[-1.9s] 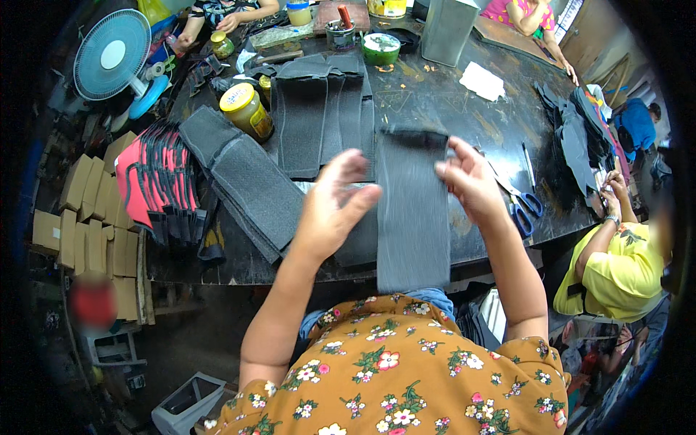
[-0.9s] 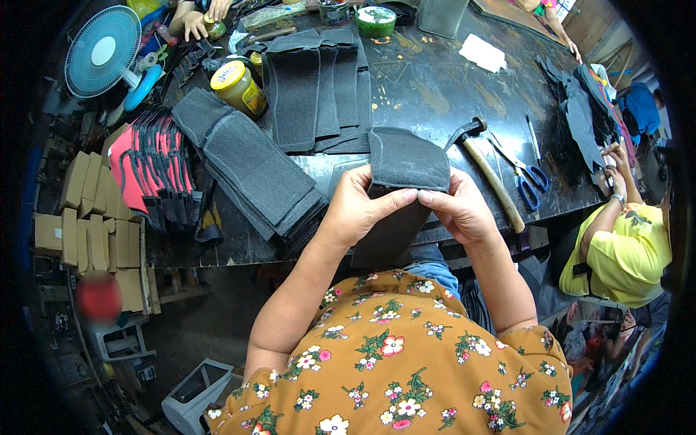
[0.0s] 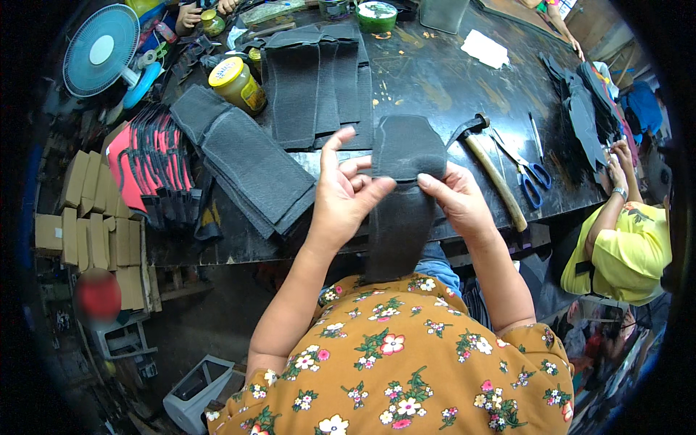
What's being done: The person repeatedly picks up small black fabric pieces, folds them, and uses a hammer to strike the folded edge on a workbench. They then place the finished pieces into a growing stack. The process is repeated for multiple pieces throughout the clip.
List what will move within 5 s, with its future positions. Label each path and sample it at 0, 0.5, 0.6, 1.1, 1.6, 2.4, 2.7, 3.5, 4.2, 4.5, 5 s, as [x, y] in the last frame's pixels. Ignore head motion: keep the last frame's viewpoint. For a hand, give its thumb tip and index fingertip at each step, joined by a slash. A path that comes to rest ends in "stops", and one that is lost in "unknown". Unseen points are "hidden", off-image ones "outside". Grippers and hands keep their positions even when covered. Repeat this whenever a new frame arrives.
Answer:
hammer with wooden handle: [492, 172] [489, 164] [495, 159] [447, 188] [410, 193] [435, 192] [468, 177] [462, 156] [479, 168] stops
black seamed fabric strip: [405, 196] [403, 190] [402, 189] [402, 188] [400, 192] [401, 193] [394, 188] [230, 160] [239, 156] stops
black seamed fabric strip: [294, 89] [294, 89] [294, 89] [294, 89] [294, 89] [294, 89] [294, 89] [294, 89] [358, 78] [390, 132] [384, 181]
left hand: [383, 178]/[373, 142] [388, 190]/[385, 147] [387, 190]/[381, 145] [389, 194]/[375, 145] [393, 196]/[375, 144] [392, 197]/[374, 146] [395, 186]/[379, 134] [238, 121]/[202, 98] [258, 129]/[215, 100] [361, 137]/[350, 116] [393, 176]/[390, 147]
right hand: [421, 180]/[408, 169] [494, 180]/[501, 161] [497, 180]/[502, 162] [457, 215]/[457, 181] [436, 216]/[431, 177] [456, 217]/[451, 178] [486, 203]/[484, 172] [487, 172]/[487, 146] [371, 55]/[371, 46] [414, 124]/[413, 95] [407, 161]/[396, 141]

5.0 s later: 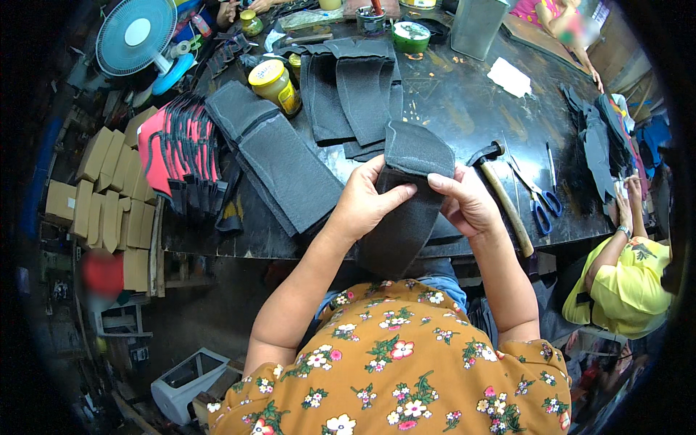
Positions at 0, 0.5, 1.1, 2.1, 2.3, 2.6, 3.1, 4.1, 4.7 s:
hammer with wooden handle: [503, 199] [503, 199] [503, 199] [497, 187] [507, 184] [461, 205] [432, 203] [495, 174] [496, 179]
black seamed fabric strip: [409, 194] [410, 202] [413, 204] [417, 198] [417, 198] [419, 198] [417, 196] [261, 115] [286, 160]
left hand: [416, 191]/[416, 164] [416, 204]/[416, 181] [402, 191]/[406, 180] [411, 202]/[408, 169] [410, 205]/[400, 161] [413, 210]/[398, 162] [416, 214]/[397, 163] [245, 106]/[200, 72] [287, 130]/[271, 111]
right hand: [431, 178]/[422, 159] [425, 205]/[419, 178] [437, 192]/[425, 176] [503, 206]/[510, 185] [506, 205]/[510, 190] [469, 233]/[471, 200] [445, 232]/[440, 194] [505, 191]/[506, 166] [430, 134]/[430, 114]

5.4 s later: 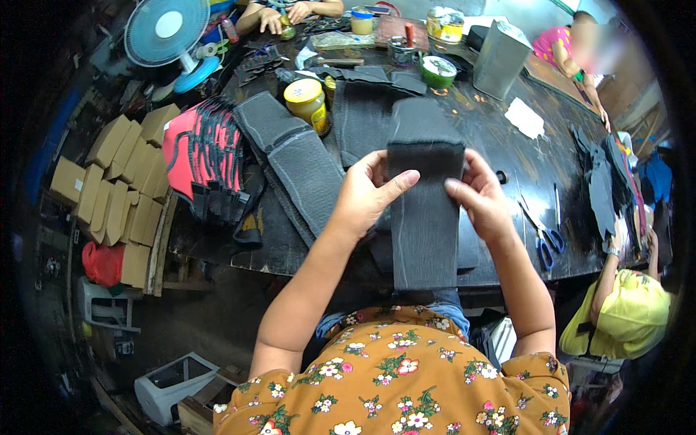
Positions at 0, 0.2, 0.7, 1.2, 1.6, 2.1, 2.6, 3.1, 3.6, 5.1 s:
hammer with wooden handle: [503, 190] [503, 190] [503, 190] [503, 190] [502, 215] [483, 239] [459, 237] [488, 238] [516, 216] [512, 228]
black seamed fabric strip: [425, 196] [433, 224] [432, 232] [442, 236] [446, 236] [441, 235] [439, 235] [439, 234] [369, 140] [306, 170]
black seamed fabric strip: [364, 120] [364, 120] [364, 120] [364, 120] [364, 120] [364, 120] [364, 120] [364, 120] hidden [439, 187]
left hand: [410, 176]/[400, 154] [436, 199]/[436, 179] [439, 234]/[438, 217] [434, 214]/[423, 177] [429, 224]/[432, 204] [428, 235]/[423, 193] [430, 237]/[421, 188] [429, 237]/[417, 188] [342, 127]/[292, 83] [411, 192]/[401, 170]
right hand: [446, 182]/[443, 152] [463, 223]/[450, 191] [448, 234]/[442, 212] [462, 220]/[451, 216] [503, 230]/[515, 209] [489, 263]/[492, 234] [468, 261]/[469, 229] [493, 262]/[496, 232] [520, 235]/[523, 210] [460, 205]/[470, 203]

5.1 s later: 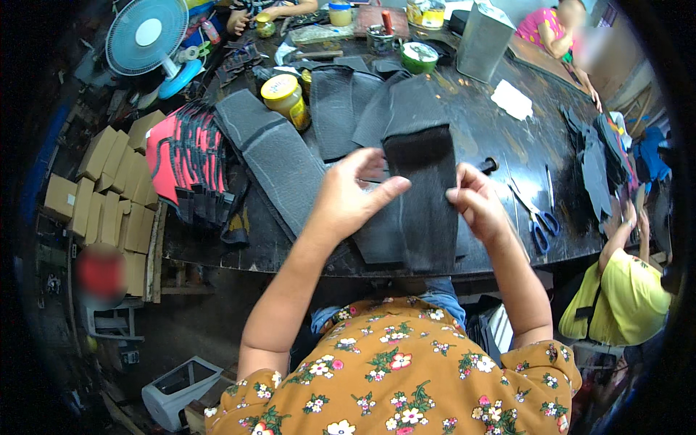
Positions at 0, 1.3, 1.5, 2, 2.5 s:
hammer with wooden handle: [492, 179] [492, 179] [492, 179] [492, 179] [514, 204]
black seamed fabric strip: [422, 174] [427, 224] [426, 224] [427, 225] [419, 220]
left hand: [392, 181]/[381, 159] [420, 219]/[426, 207] [409, 208]/[422, 203] [407, 207]/[400, 164] [413, 207]/[416, 192]
right hand: [445, 191]/[456, 189] [435, 225]/[431, 204] [452, 214]/[440, 203] [454, 219]/[446, 214] [510, 225]/[515, 206]

